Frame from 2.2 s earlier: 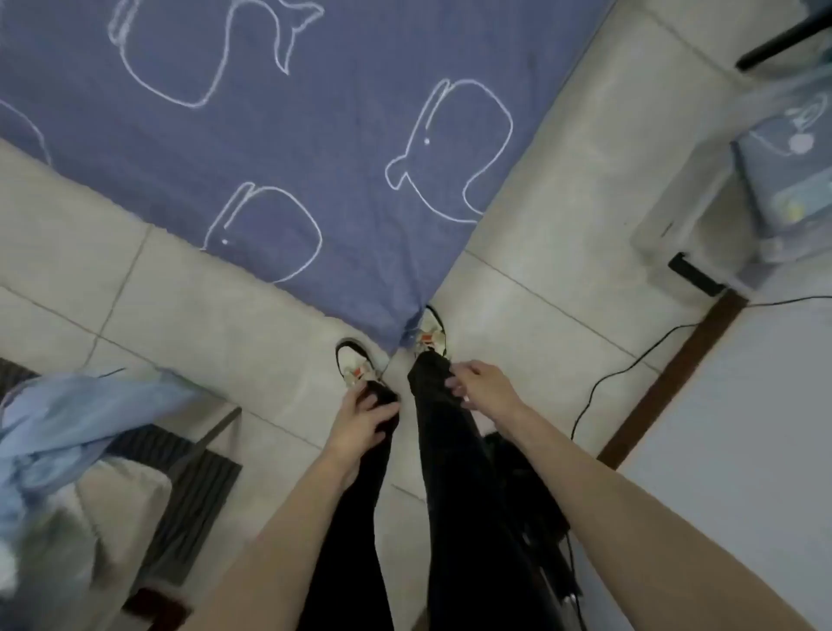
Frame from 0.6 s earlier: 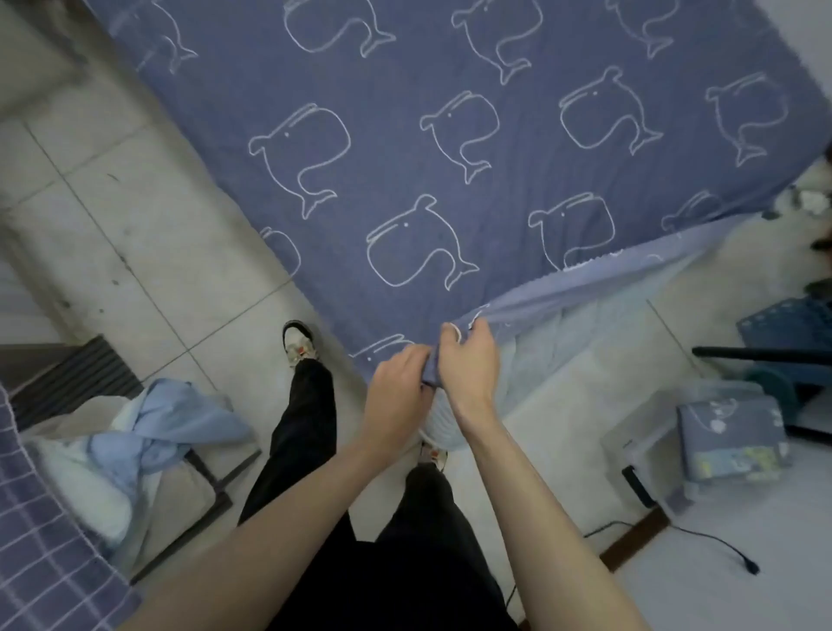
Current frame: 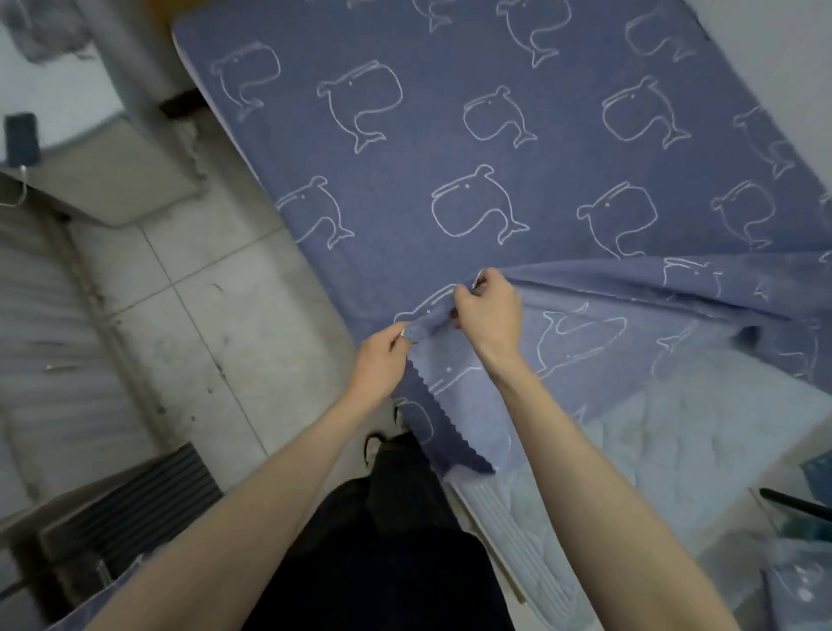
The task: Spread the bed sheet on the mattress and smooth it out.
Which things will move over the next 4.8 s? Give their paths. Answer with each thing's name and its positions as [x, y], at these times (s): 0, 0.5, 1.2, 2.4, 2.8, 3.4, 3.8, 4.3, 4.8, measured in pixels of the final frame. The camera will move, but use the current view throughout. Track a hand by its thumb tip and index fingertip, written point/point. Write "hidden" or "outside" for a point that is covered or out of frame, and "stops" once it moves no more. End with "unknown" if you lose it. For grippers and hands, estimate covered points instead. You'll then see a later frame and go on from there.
blue whale-print bed sheet: [520, 208] [432, 37] outside [279, 66] [290, 60] [305, 61] [310, 60] [308, 57] [310, 51]
left hand: [404, 336]/[422, 331] [279, 106]/[284, 103] outside [179, 26]/[181, 36] [174, 21]/[174, 27] [172, 23]/[171, 28] [173, 29]/[170, 33] [169, 31]/[176, 51] [170, 32]/[177, 46]
right hand: [463, 293]/[473, 300] [322, 43]/[323, 38] outside [234, 18]/[242, 12] outside [275, 3]/[279, 5] outside outside outside

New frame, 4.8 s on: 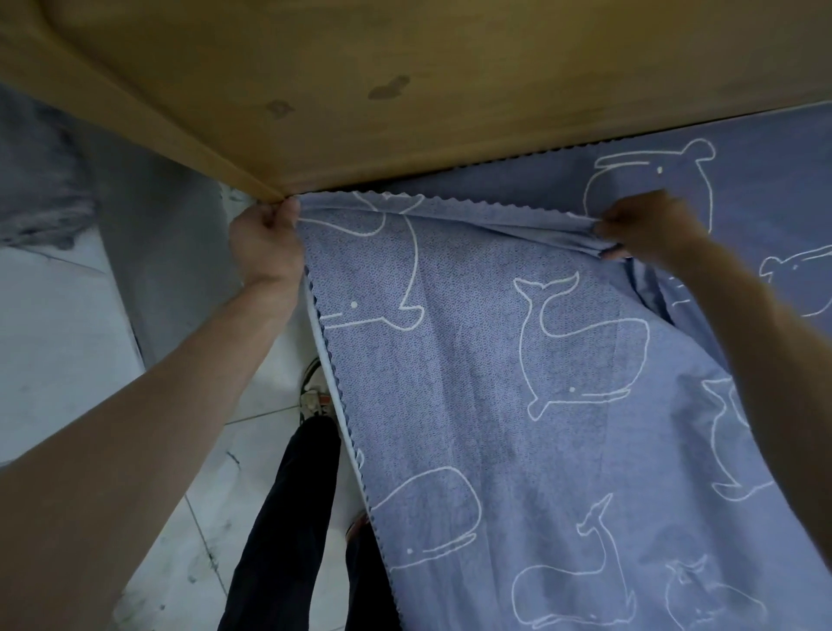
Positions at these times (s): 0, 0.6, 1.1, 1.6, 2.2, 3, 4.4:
blue whale-print bed sheet: [572, 377] [590, 386] [611, 396] [589, 375] [556, 354] [559, 480] outside
left hand: [290, 198]/[296, 225] [292, 192]/[293, 225] [291, 189]/[290, 222] [284, 197]/[289, 228] [287, 202]/[284, 217] [411, 568]/[399, 577] outside
right hand: [603, 229]/[601, 238] [655, 285]/[649, 276] [729, 291]/[717, 280] [765, 142]/[725, 144] [707, 137]/[691, 136] outside outside

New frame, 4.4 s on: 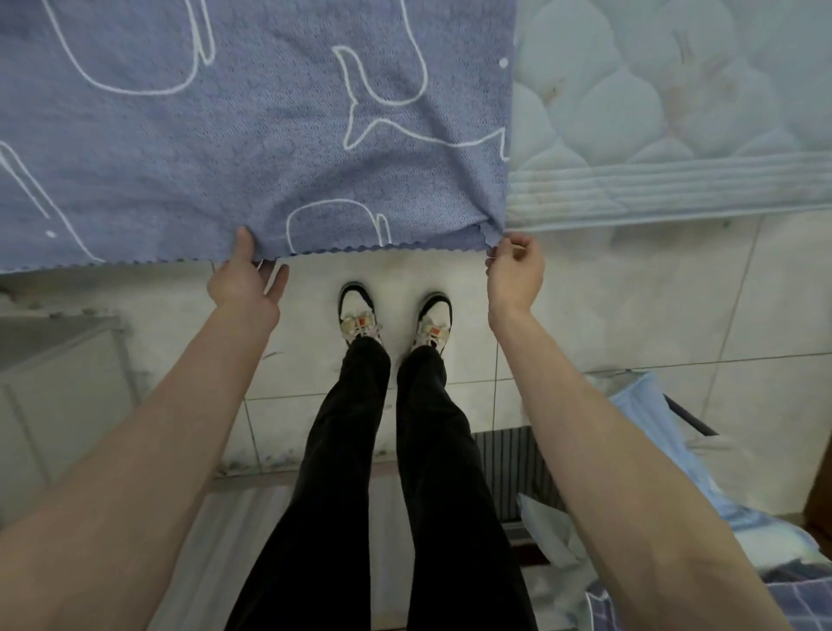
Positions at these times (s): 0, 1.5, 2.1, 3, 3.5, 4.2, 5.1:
blue whale-print bed sheet: [260, 130] [277, 165] [267, 152] [201, 43] [195, 22] [216, 19] outside
left hand: [253, 228]/[256, 237] [281, 235]/[278, 234] [275, 237]/[271, 235] [344, 239]/[343, 245] [392, 240]/[389, 241] [453, 253]/[459, 263] outside
right hand: [505, 245]/[503, 244] [508, 251]/[512, 250] [510, 263]/[511, 223] [491, 61]/[498, 105] [493, 106]/[502, 104] [514, 224]/[517, 230] outside

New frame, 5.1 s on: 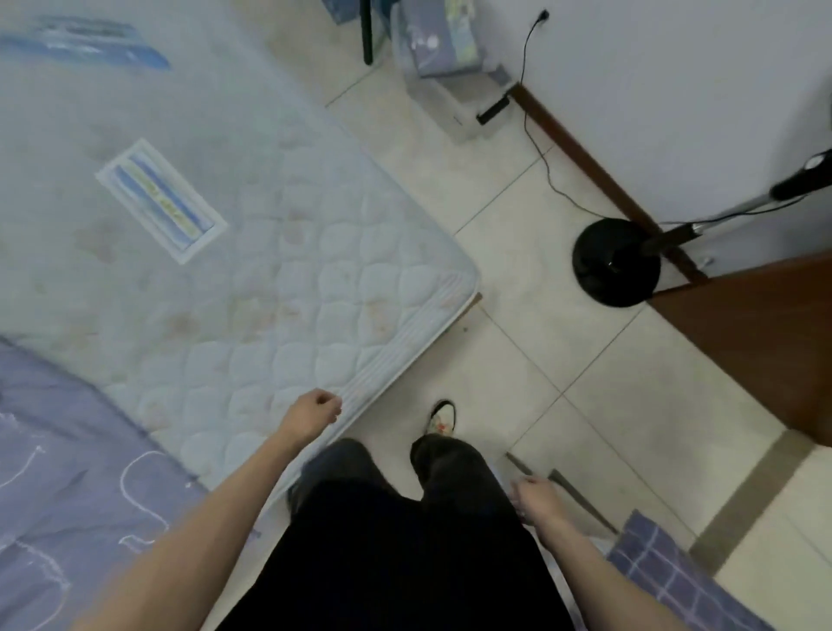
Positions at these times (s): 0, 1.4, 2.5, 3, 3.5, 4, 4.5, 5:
blue whale-print bed sheet: [71, 488] [71, 488] [71, 488] [71, 488] [71, 488] [71, 488] outside outside
left hand: [336, 407]/[337, 416] [351, 11]/[359, 25] outside outside outside outside outside outside
right hand: [517, 491]/[510, 497] outside outside outside outside outside outside outside

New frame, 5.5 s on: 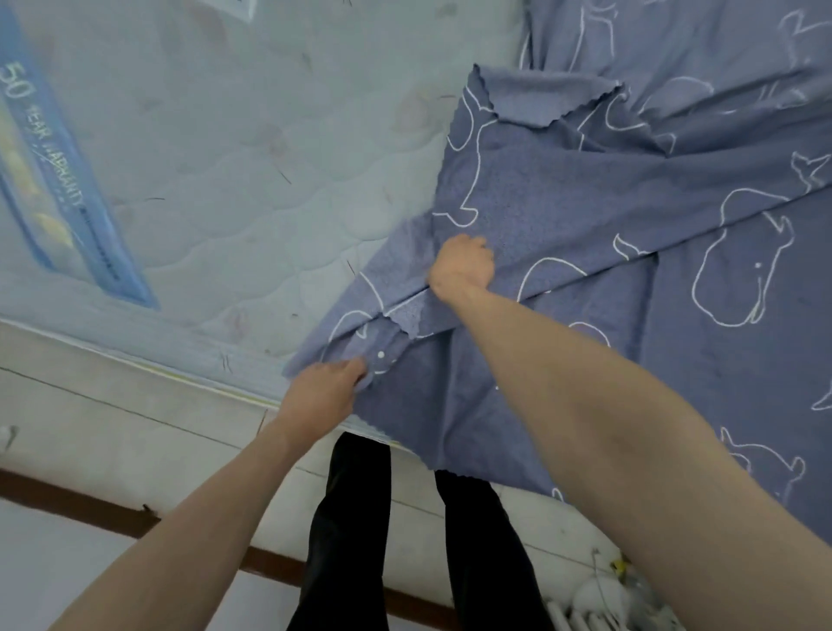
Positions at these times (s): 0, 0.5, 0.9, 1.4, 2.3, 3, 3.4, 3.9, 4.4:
blue whale-print bed sheet: [611, 247] [648, 260] [637, 305] [611, 283] [652, 291] [696, 362] [775, 412] outside outside
left hand: [340, 400]/[349, 388] [306, 389]/[313, 376] [371, 355]/[364, 332] [291, 278]/[291, 293] [365, 371]/[376, 332] [609, 515]/[608, 470] [621, 507]/[613, 499] [650, 519]/[655, 530] [731, 623]/[700, 609]
right hand: [444, 260]/[469, 243] [553, 459]/[548, 457] [537, 402]/[575, 403] [550, 358]/[545, 364] [670, 497]/[664, 499] [772, 611]/[790, 582] [745, 535]/[731, 538] [728, 521]/[728, 525] outside/[812, 621]

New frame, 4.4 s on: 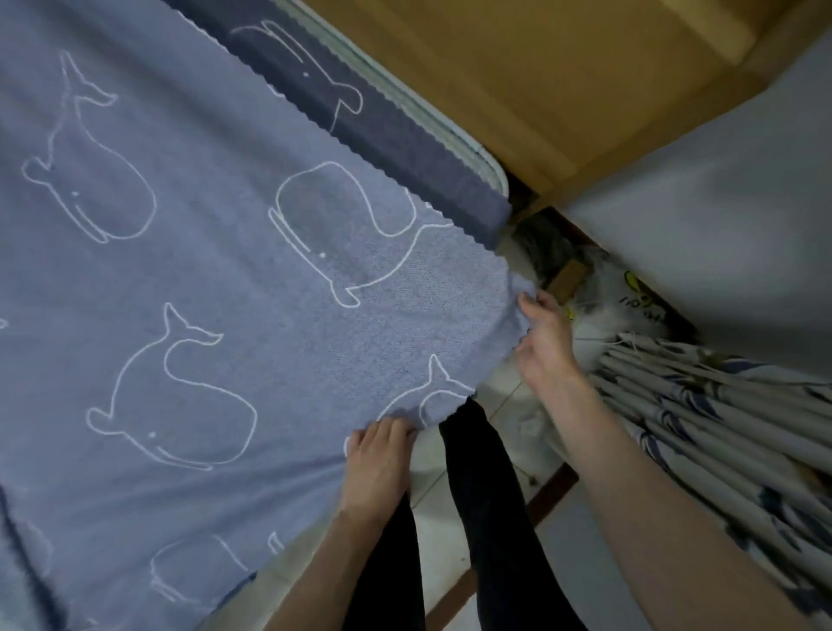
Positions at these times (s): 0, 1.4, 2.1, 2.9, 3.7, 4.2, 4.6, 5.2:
blue whale-print bed sheet: [227, 312] [388, 271] [358, 258] [385, 250] [359, 258] [365, 265] [336, 221] [305, 313]
left hand: [408, 440]/[412, 441] [495, 227]/[485, 218] [486, 206]/[476, 202] [508, 206]/[498, 199] [485, 198]/[477, 188] [504, 202]/[493, 193] [505, 200]/[497, 187] [392, 390]/[400, 384]
right hand: [514, 298]/[505, 290] [535, 285]/[532, 275] [494, 244]/[507, 233] [519, 245]/[508, 237] [495, 230]/[496, 231] [509, 245]/[512, 245] [517, 251]/[521, 252] [518, 251]/[528, 249]

